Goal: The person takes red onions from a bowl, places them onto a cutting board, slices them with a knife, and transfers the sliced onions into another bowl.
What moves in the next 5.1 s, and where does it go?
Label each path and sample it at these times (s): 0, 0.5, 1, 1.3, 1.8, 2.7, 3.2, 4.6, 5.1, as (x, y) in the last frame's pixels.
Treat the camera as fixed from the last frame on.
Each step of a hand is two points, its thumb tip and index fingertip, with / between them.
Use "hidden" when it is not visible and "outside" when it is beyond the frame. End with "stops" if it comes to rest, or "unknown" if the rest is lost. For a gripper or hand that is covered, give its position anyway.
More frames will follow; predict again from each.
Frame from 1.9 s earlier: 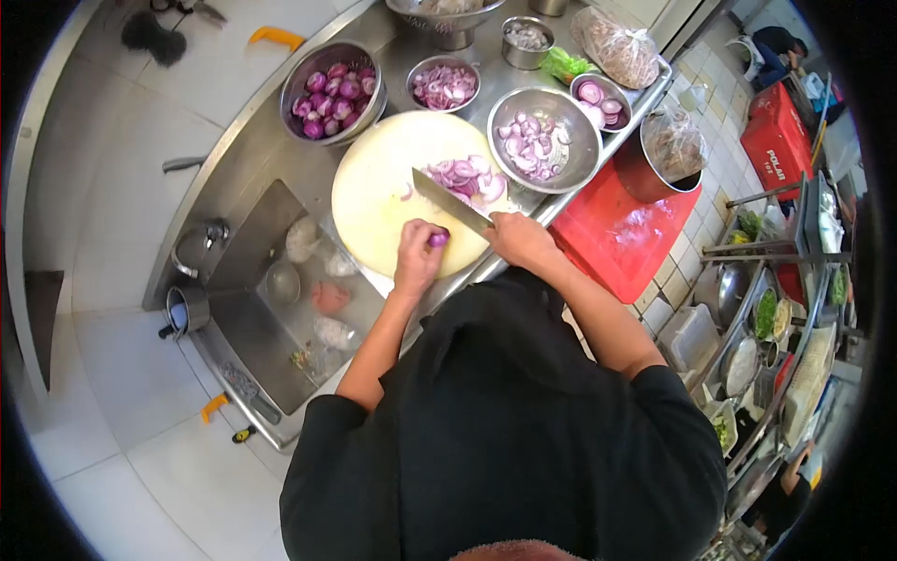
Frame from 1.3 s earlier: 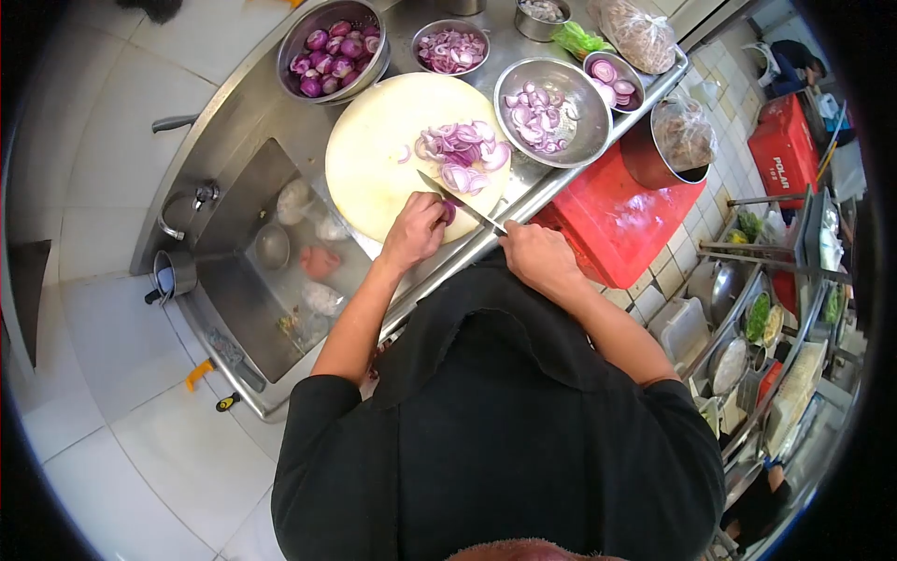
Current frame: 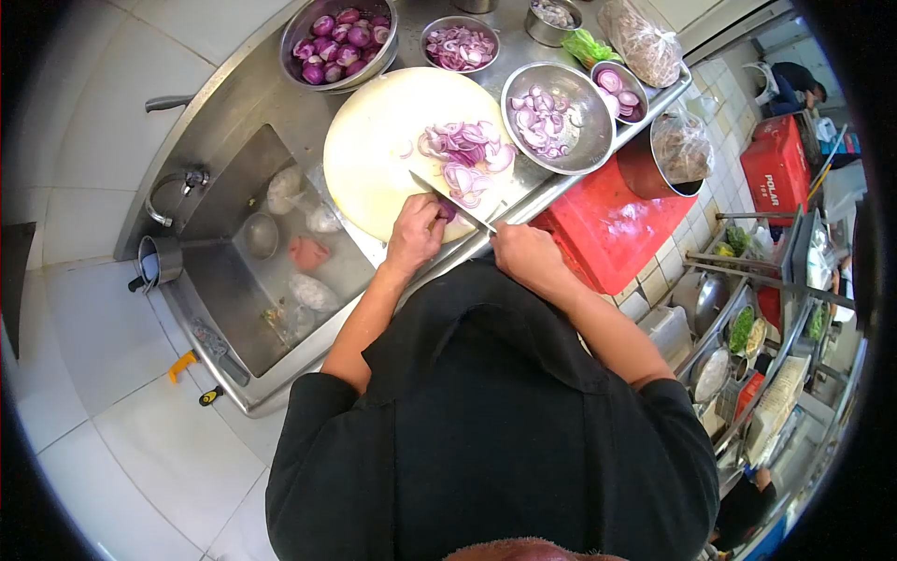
cleaver knife: (453, 202) (444, 195) (445, 205) (451, 185) (451, 206) (444, 203) (432, 202) (438, 145) (446, 182)
peeled red onion: (444, 210) (443, 215) (397, 218) (426, 210) (430, 212) (428, 213) (427, 214) (421, 179) (347, 178)
left hand: (442, 222)/(443, 213) (443, 221)/(442, 212) (408, 219)/(394, 214) (431, 218)/(421, 205) (427, 217)/(428, 215) (426, 218)/(426, 214) (425, 219)/(424, 214) (428, 185)/(420, 179) (358, 167)/(352, 163)
right hand: (499, 241)/(507, 241) (485, 229)/(499, 226) (487, 229)/(498, 224) (491, 220)/(503, 215) (494, 242)/(506, 237) (484, 237)/(497, 234) (474, 234)/(488, 231) (481, 173)/(491, 167) (487, 199)/(489, 195)

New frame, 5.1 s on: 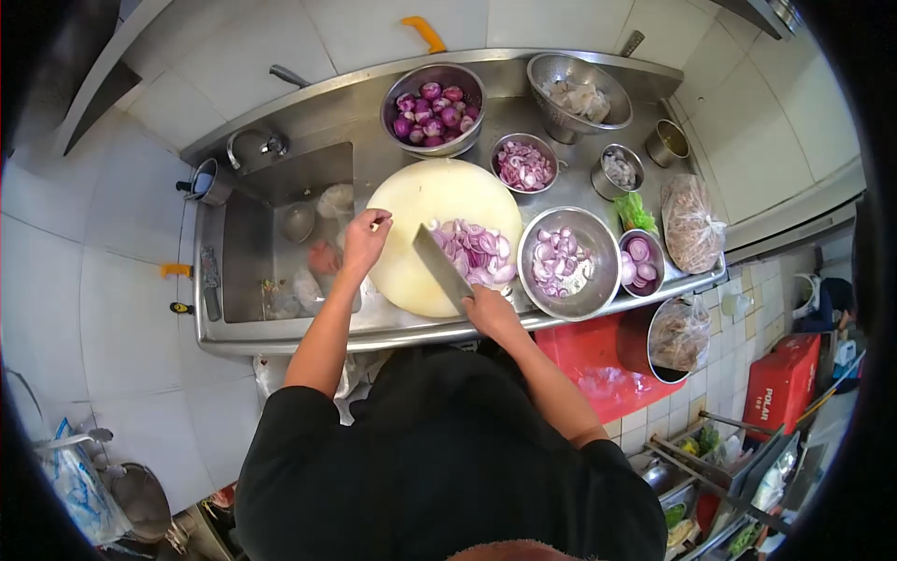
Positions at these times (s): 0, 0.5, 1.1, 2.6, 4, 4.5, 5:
cleaver knife: (444, 269) (443, 263) (443, 262) (439, 267) (430, 283) stops
peeled red onion: hidden hidden (450, 114) (414, 263) (412, 279) stops
left hand: (388, 221)/(386, 216) (441, 135)/(454, 103) (448, 127)/(457, 103) (416, 281)/(411, 253) (407, 286)/(410, 279) stops
right hand: (466, 299)/(473, 298) (460, 304)/(472, 304) (458, 304)/(470, 302) (454, 309)/(466, 310) (447, 325)/(461, 324) stops

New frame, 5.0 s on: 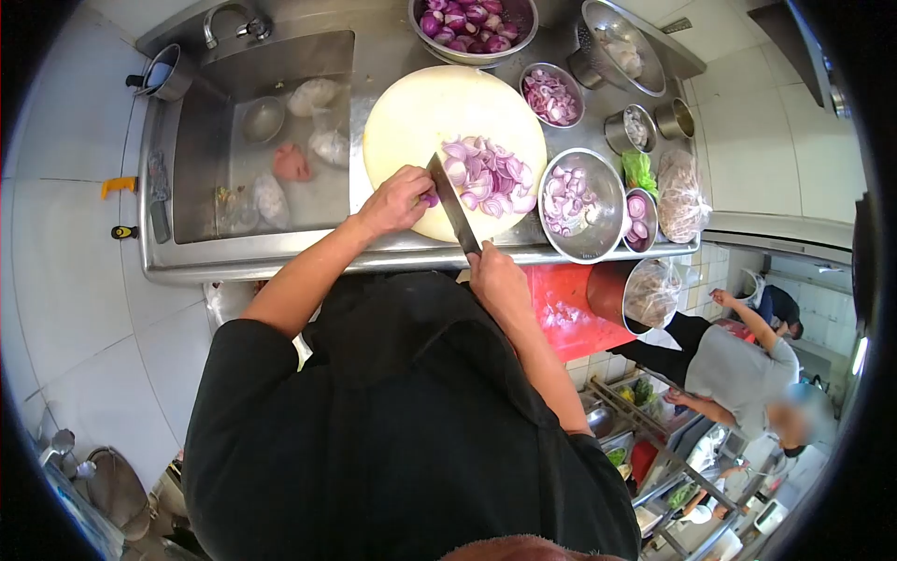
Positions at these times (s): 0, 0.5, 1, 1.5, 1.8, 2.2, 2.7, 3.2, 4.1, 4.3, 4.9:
cleaver knife: (454, 206) (445, 200) (462, 199) (448, 203) (447, 201) (444, 198) (451, 204) (449, 207) (432, 209) (433, 209) (469, 184)
peeled red onion: (430, 198) (428, 197) (429, 193) (434, 198) (433, 197) (432, 199) (430, 199) (429, 200) hidden hidden (442, 152)
left hand: (426, 204)/(430, 193) (424, 204)/(428, 190) (432, 197)/(430, 184) (428, 201)/(433, 194) (427, 202)/(431, 194) (426, 200)/(430, 193) (425, 200)/(429, 194) (423, 198)/(426, 193) (459, 177)/(463, 168) (457, 170)/(462, 161) (442, 154)/(448, 139)
right hand: (471, 254)/(482, 258) (461, 246)/(474, 249) (478, 244)/(489, 248) (464, 249)/(476, 250) (465, 248)/(476, 252) (461, 245)/(473, 248) (467, 254)/(480, 259) (466, 259)/(480, 263) (447, 242)/(459, 242) (448, 242)/(460, 242) (480, 221)/(490, 226)

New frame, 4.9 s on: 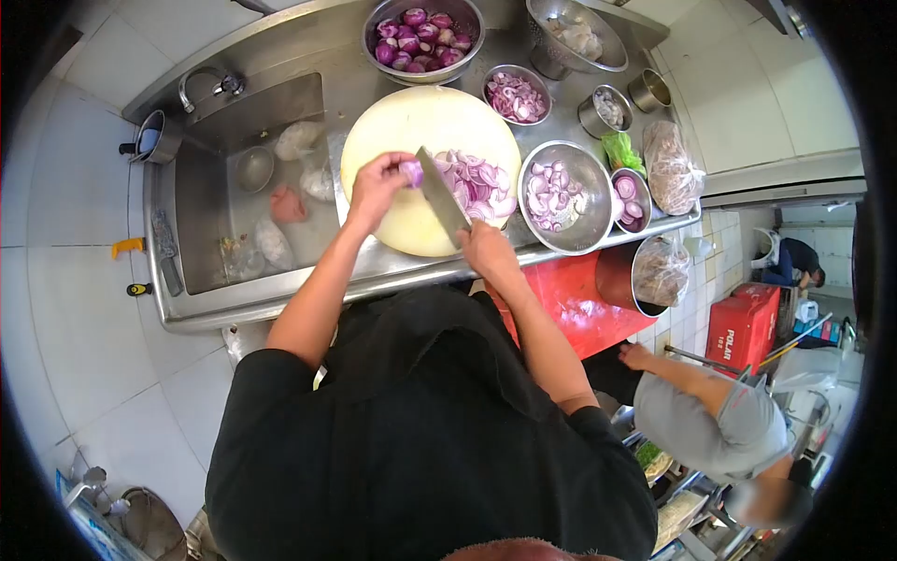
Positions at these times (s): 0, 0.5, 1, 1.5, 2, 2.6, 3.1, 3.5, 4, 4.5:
cleaver knife: (444, 198) (431, 215) (426, 218) (423, 222) (432, 218) (450, 226) (435, 224) (435, 226) (434, 225) (437, 238)
peeled red onion: (411, 173) (409, 219) (410, 221) (410, 220) (408, 220) (421, 224) (424, 221) (423, 221) stops
left hand: (411, 174)/(414, 159) (404, 229)/(407, 218) (402, 230)/(405, 221) (404, 229)/(404, 219) (408, 224)/(408, 214) (417, 230)/(419, 224) stops
right hand: (461, 232)/(473, 234) (455, 260)/(466, 258) (451, 261)/(463, 261) (450, 265)/(462, 267) (456, 257)/(469, 258) (469, 272)/(482, 274) (468, 273)/(474, 278) (468, 274)/(473, 279) (466, 272)/(473, 278) (463, 286)/(475, 289)

